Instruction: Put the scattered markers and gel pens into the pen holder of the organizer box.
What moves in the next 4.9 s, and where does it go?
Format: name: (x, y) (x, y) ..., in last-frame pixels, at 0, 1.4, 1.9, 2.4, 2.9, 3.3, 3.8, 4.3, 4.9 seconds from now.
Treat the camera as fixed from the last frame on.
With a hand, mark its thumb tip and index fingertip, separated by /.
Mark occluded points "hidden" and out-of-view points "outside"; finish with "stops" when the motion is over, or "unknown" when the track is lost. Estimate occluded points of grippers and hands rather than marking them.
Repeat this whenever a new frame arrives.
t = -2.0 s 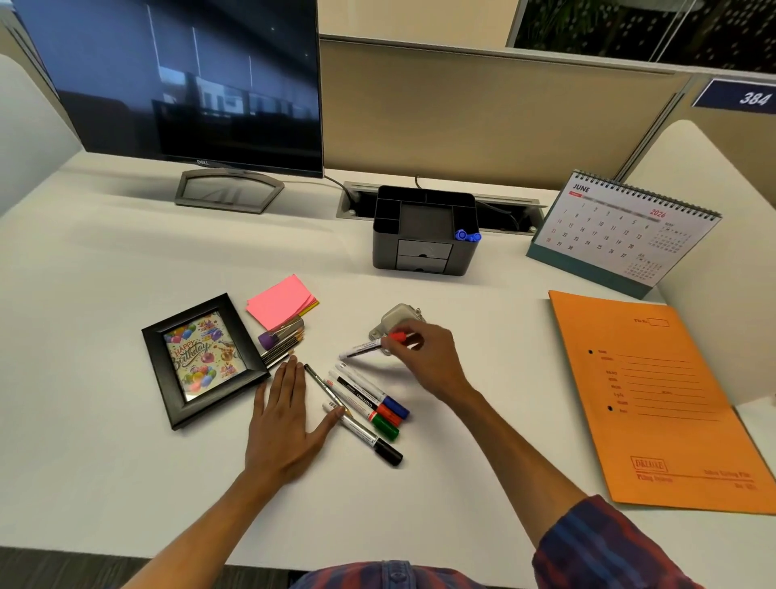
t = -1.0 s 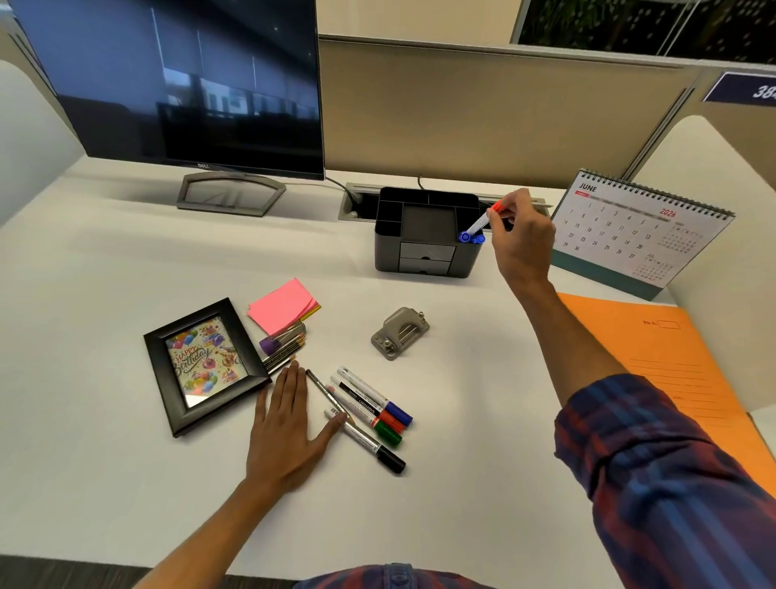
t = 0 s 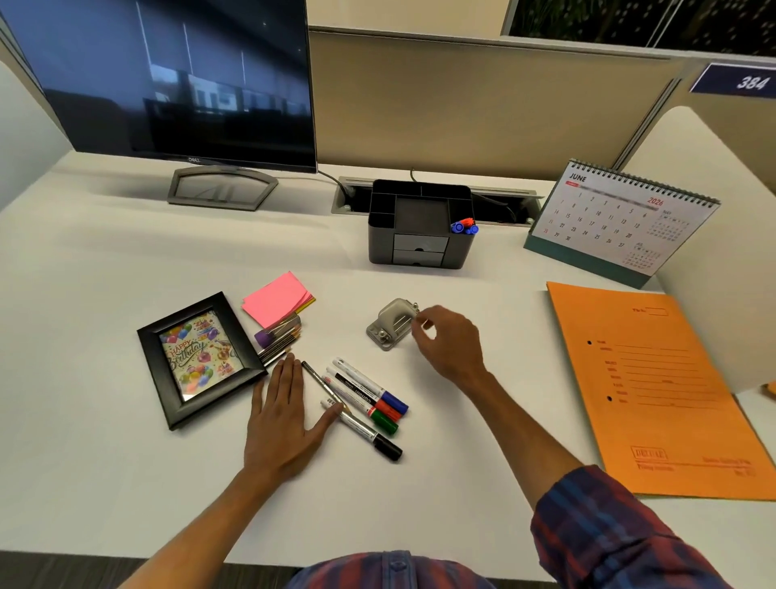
blue-capped marker: (371, 386) (440, 277) (496, 190) (471, 214) stops
red-capped marker with black label: (365, 393) (365, 393) (365, 393) (365, 393) (365, 393) (365, 393) (372, 394) (415, 331) (495, 193)
right hand: (416, 323)/(418, 324) (450, 277)/(467, 257) (508, 181)/(518, 167) (475, 214)/(480, 197) (462, 259)/(464, 245) (414, 348)/(410, 334) (385, 405)/(387, 394) (423, 336)/(425, 325) (506, 188)/(510, 178)

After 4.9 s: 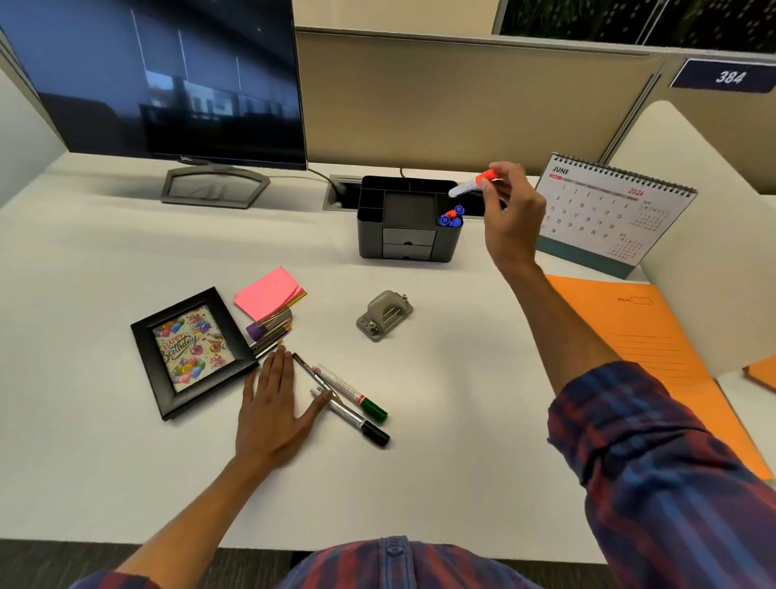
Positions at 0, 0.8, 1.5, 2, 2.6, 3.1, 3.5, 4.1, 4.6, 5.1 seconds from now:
red-capped marker with black label: (475, 183) (445, 209) stops
green-capped marker: (352, 393) (352, 393) (352, 393) (352, 393) (352, 393) (346, 390) (378, 348) (473, 188) (457, 190) (448, 198)
right hand: (486, 179)/(491, 169) (455, 201)/(459, 194) (427, 230)/(449, 204) (429, 252)/(439, 240) (378, 370)/(383, 369) (361, 401)/(369, 399) (382, 341)/(385, 338) (482, 178)/(501, 168) (458, 178)/(473, 170) (448, 183)/(453, 182)

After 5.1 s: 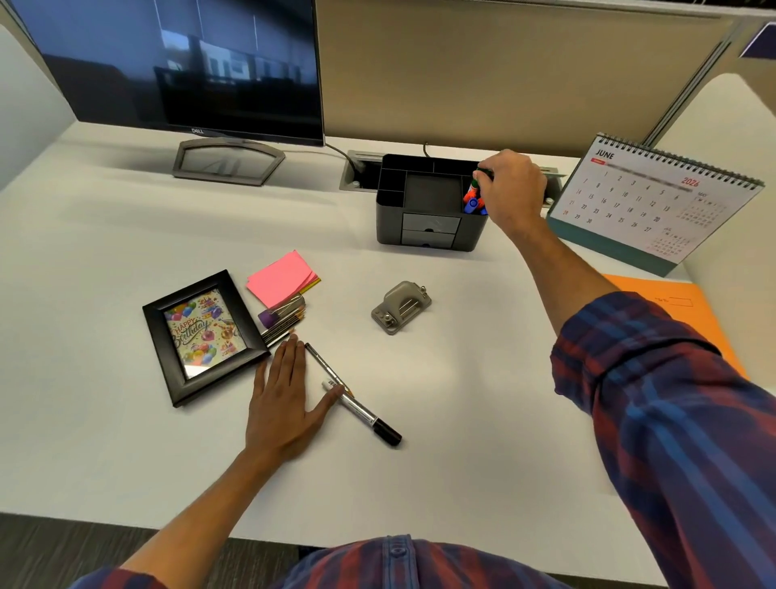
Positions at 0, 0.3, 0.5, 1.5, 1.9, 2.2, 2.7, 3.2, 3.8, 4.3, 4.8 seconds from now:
black-capped marker: (365, 415) (365, 415) (365, 415) (365, 415) (365, 415) (363, 415) (366, 393) (434, 270) (514, 155) (481, 172) hidden
right hand: (477, 166)/(483, 165) (477, 164)/(482, 164) (481, 183)/(482, 184) (447, 287)/(445, 279) (398, 367)/(404, 366) (362, 421)/(376, 409) (375, 397)/(377, 393) (444, 270)/(457, 263) (522, 144)/(530, 138) (481, 158)/(495, 152) (463, 180)/(472, 166)

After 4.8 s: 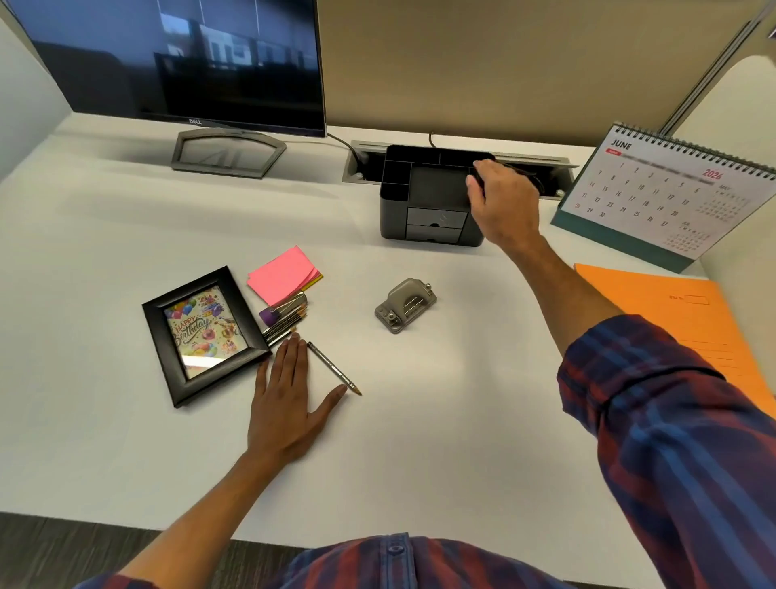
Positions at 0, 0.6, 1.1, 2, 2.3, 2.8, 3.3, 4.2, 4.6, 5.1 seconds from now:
black and silver pencil: (333, 368) (333, 368) (333, 368) (333, 368) (333, 368) (333, 368) (337, 361) (435, 171) (408, 167) (404, 178)
left hand: (338, 386)/(301, 341) (338, 386)/(301, 341) (338, 384)/(301, 340) (338, 384)/(300, 340) (339, 384)/(300, 342) (320, 389)/(300, 344) (322, 388)/(299, 342) (330, 381)/(308, 335) stops
right hand: (471, 174)/(481, 158) (442, 202)/(478, 164) (443, 182)/(483, 146) (453, 169)/(486, 137) (441, 206)/(443, 199) (355, 351)/(361, 343) (352, 374)/(356, 371) (450, 160)/(458, 156) (417, 149)/(418, 144) (380, 202)/(383, 187)

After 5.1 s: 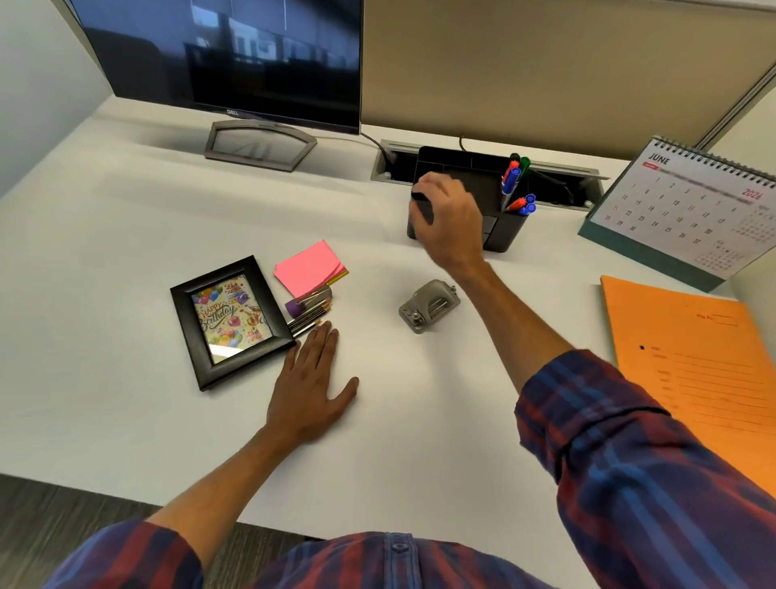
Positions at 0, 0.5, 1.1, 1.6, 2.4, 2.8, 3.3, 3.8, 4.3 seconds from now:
black and silver pencil: (307, 330) (307, 330) (303, 335) (321, 321) (446, 166) (439, 187) (440, 196) stops
left hand: (352, 377)/(333, 329) (353, 376)/(332, 329) (355, 377)/(337, 344) (353, 379)/(336, 335) stops
right hand: (414, 202)/(418, 187) (331, 315)/(327, 312) (305, 325)/(309, 324) (347, 311)/(347, 309) (470, 140)/(471, 140) (447, 165)/(457, 157) (368, 265)/(366, 255) (326, 312)/(325, 316) (353, 311)/(351, 309)

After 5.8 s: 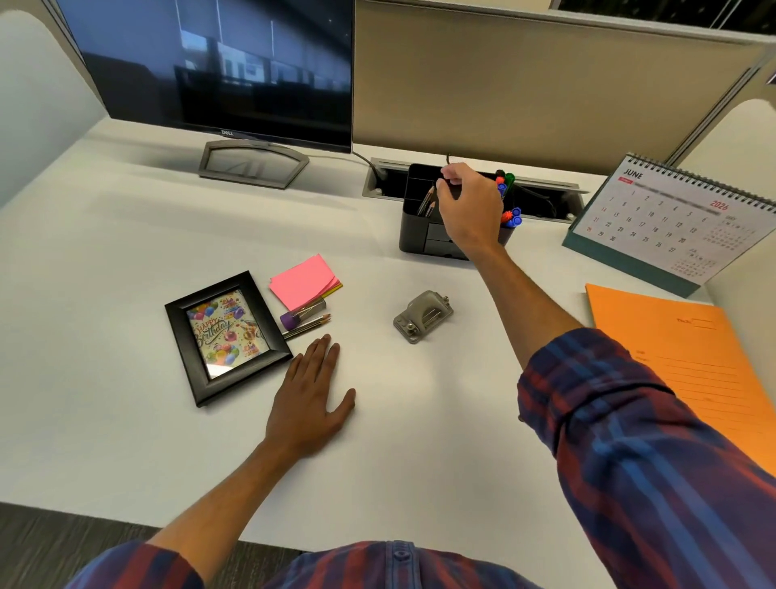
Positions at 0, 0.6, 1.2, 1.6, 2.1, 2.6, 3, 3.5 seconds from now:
black and silver pencil: (306, 324) (306, 324) (306, 327) (317, 324) (363, 250) (442, 183) (434, 194) (425, 207)
right hand: (443, 177)/(444, 170) (339, 295)/(336, 292) (323, 322)/(323, 316) (337, 320)/(340, 315) (391, 244)/(386, 240) (447, 180)/(451, 175) (437, 195)/(436, 192) (363, 303)/(360, 297)

